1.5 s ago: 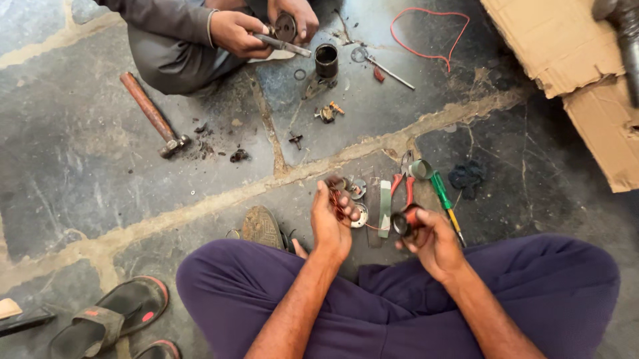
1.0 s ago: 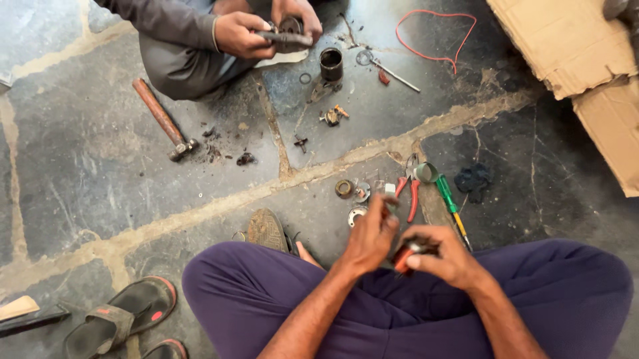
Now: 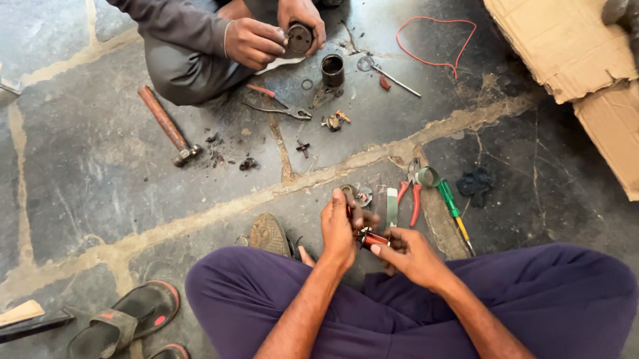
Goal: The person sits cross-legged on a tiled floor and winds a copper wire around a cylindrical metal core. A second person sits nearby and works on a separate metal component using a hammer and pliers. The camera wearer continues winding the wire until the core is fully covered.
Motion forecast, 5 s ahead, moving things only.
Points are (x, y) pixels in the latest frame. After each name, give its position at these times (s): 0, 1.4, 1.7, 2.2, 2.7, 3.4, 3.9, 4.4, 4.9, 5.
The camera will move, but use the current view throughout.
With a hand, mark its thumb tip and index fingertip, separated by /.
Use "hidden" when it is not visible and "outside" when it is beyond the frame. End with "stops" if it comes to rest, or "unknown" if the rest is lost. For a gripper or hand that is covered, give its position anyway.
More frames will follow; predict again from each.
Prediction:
cylindrical metal core with copper winding: (374, 240) (413, 220) (408, 230) (400, 242) (402, 236) (433, 201) (446, 219) (402, 245) (422, 208) (424, 205)
bundle of loose copper wire: (351, 211) (340, 202) (346, 196) (344, 204) (355, 210) (407, 234) (382, 223) (358, 213) (371, 226) (381, 229)
left hand: (336, 192)/(354, 205) (314, 189)/(340, 192) (348, 194)/(345, 174) (339, 193)/(343, 180) (349, 195)/(368, 185) (407, 236)/(418, 231) (413, 234)/(407, 236) (354, 196)/(360, 198) (364, 201)/(375, 205) (377, 208)/(388, 204)
right hand: (376, 249)/(376, 246) (406, 223)/(420, 213) (406, 239)/(412, 221) (393, 250)/(400, 229) (394, 246)/(403, 226) (435, 209)/(436, 192) (466, 209)/(440, 208) (396, 238)/(402, 238) (421, 216)/(423, 197) (422, 217)/(429, 195)

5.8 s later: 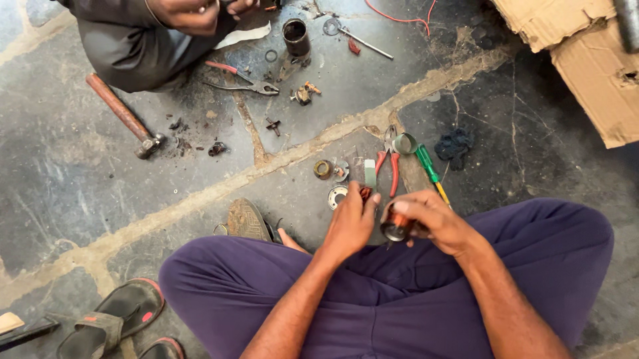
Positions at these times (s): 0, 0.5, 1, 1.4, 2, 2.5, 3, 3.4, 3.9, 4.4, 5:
cylindrical metal core with copper winding: (398, 222) (375, 228) (402, 179) (401, 180) (372, 248) (398, 180) (406, 176) (409, 183) (381, 215) (377, 200) (381, 252)
bundle of loose copper wire: (364, 193) (346, 187) (354, 193) (384, 209) (360, 195) (344, 192) (364, 192) (391, 215) (345, 185) (331, 194) (310, 181)
left hand: (376, 201)/(362, 196) (357, 184)/(361, 187) (352, 180)/(367, 177) (395, 218)/(398, 214) (373, 198)/(371, 194) (341, 178)/(353, 175) (379, 199)/(372, 165) (390, 224)/(386, 185) (357, 188)/(356, 186) (335, 182)/(338, 179) (294, 164)/(315, 169)
right hand: (402, 206)/(392, 220) (372, 221)/(374, 222) (407, 178)/(407, 170) (416, 179)/(405, 167) (370, 237)/(368, 240) (415, 174)/(396, 179) (423, 171)/(410, 159) (430, 170)/(408, 162) (388, 200)/(369, 197) (382, 198)/(380, 193) (373, 253)/(368, 242)

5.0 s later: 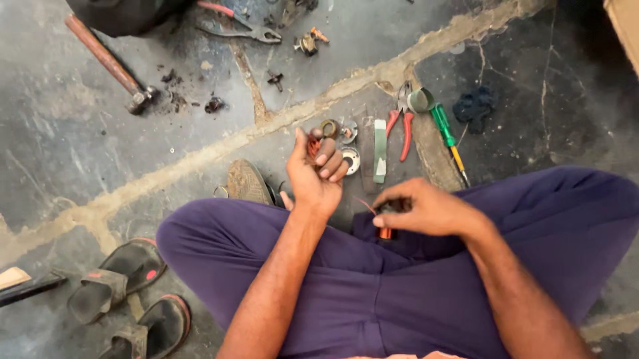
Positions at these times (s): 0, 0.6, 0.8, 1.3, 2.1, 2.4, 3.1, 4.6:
cylindrical metal core with copper winding: (387, 223) (447, 128) (441, 131) (470, 132) (450, 142) (386, 199) (387, 206) (428, 149)
bundle of loose copper wire: (313, 149) (372, 183) (388, 186) (370, 180) (341, 170) (310, 165) (347, 152) hidden
left hand: (295, 130)/(318, 136) (366, 153)/(381, 156) (390, 164)/(396, 163) (404, 184)/(389, 179) (332, 137)/(358, 128) (294, 139)/(305, 140) (355, 145)/(354, 137) (411, 189)/(401, 192)
right hand: (378, 224)/(373, 212) (449, 137)/(460, 121) (450, 139)/(455, 122) (506, 130)/(465, 135) (468, 129)/(451, 129) (385, 197)/(378, 191) (382, 218)/(378, 200) (446, 136)/(427, 145)

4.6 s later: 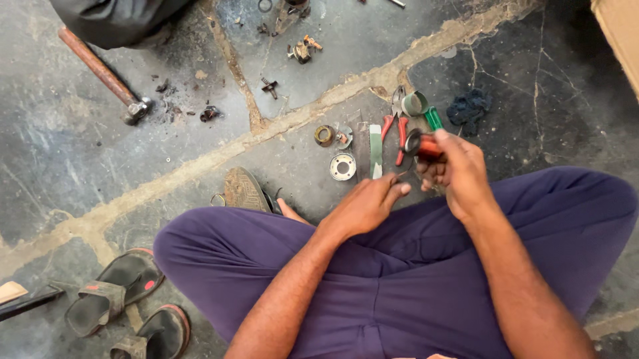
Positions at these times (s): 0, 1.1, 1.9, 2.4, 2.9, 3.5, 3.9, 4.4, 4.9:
cylindrical metal core with copper winding: (424, 146) (385, 156) (400, 182) (369, 153) (368, 160) (381, 172) (344, 139) (397, 199) (335, 135)
bundle of loose copper wire: hidden (357, 166) (418, 153) (418, 143) (402, 171) (401, 152) (397, 195) (448, 133) (379, 202)
left hand: (408, 186)/(397, 189) (331, 145)/(360, 146) (406, 202)/(404, 158) (380, 165)/(369, 140) (366, 173)/(371, 147) (387, 190)/(386, 155) (357, 149)/(345, 125) (400, 217)/(406, 186) (347, 143)/(335, 124)
right hand: (442, 132)/(423, 141) (390, 163)/(384, 139) (433, 150)/(412, 136) (432, 161)/(425, 125) (418, 173)/(399, 170) (412, 166)/(403, 150) (407, 180)/(394, 184) (466, 124)/(478, 118) (388, 194)/(390, 190)

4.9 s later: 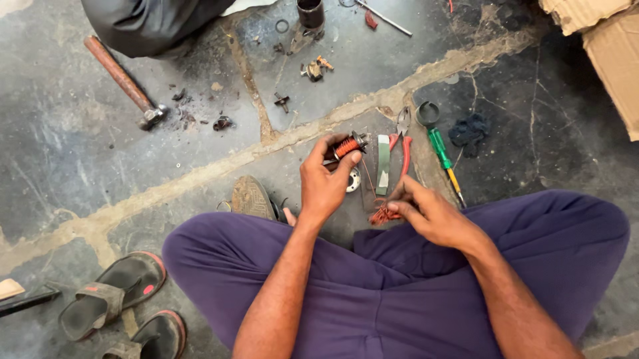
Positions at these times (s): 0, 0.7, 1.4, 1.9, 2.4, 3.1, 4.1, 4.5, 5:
cylindrical metal core with copper winding: (346, 148) (393, 183) (393, 183) (398, 209) (356, 168) (387, 217) (387, 192) (407, 215) (357, 168)
bundle of loose copper wire: (385, 213) (434, 156) (453, 152) (433, 154) (375, 231) (445, 141) (435, 162) (417, 162) (367, 234)
left hand: (358, 155)/(347, 137) (391, 194)/(397, 170) (397, 190)/(396, 173) (398, 192)/(389, 195) (347, 153)/(347, 160) (393, 198)/(388, 205) (384, 164)/(390, 192) (410, 197)/(401, 205) (349, 151)/(347, 160)
right hand: (394, 206)/(396, 202) (442, 154)/(453, 143) (471, 149)/(481, 132) (444, 156)/(450, 145) (386, 222)/(385, 216) (459, 147)/(474, 136) (455, 161)/(449, 153) (434, 157)/(442, 150) (383, 226)/(383, 219)

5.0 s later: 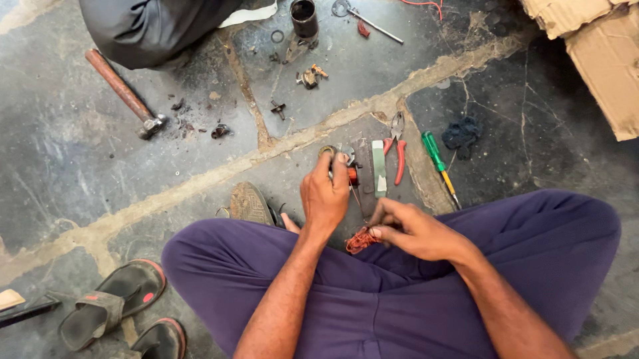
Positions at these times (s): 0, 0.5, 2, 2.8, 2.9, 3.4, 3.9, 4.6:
cylindrical metal core with copper winding: (350, 175) (384, 211) (378, 212) (378, 207) (384, 209) (367, 183) (367, 186) (376, 199)
bundle of loose copper wire: (361, 239) (416, 161) (448, 143) (421, 168) (419, 159) (405, 227) (387, 223) (400, 170)
left hand: (343, 158)/(340, 167) (385, 191)/(383, 196) (379, 187)/(375, 196) (379, 184)/(373, 195) (386, 188)/(376, 194) (359, 164)/(352, 169) (358, 169)/(355, 172) (370, 178)/(365, 181)
right hand: (377, 231)/(376, 225) (431, 163)/(434, 149) (463, 149)/(461, 141) (434, 167)/(421, 160) (435, 160)/(428, 147) (416, 209)/(401, 205) (393, 214)/(384, 211) (416, 170)/(410, 155)

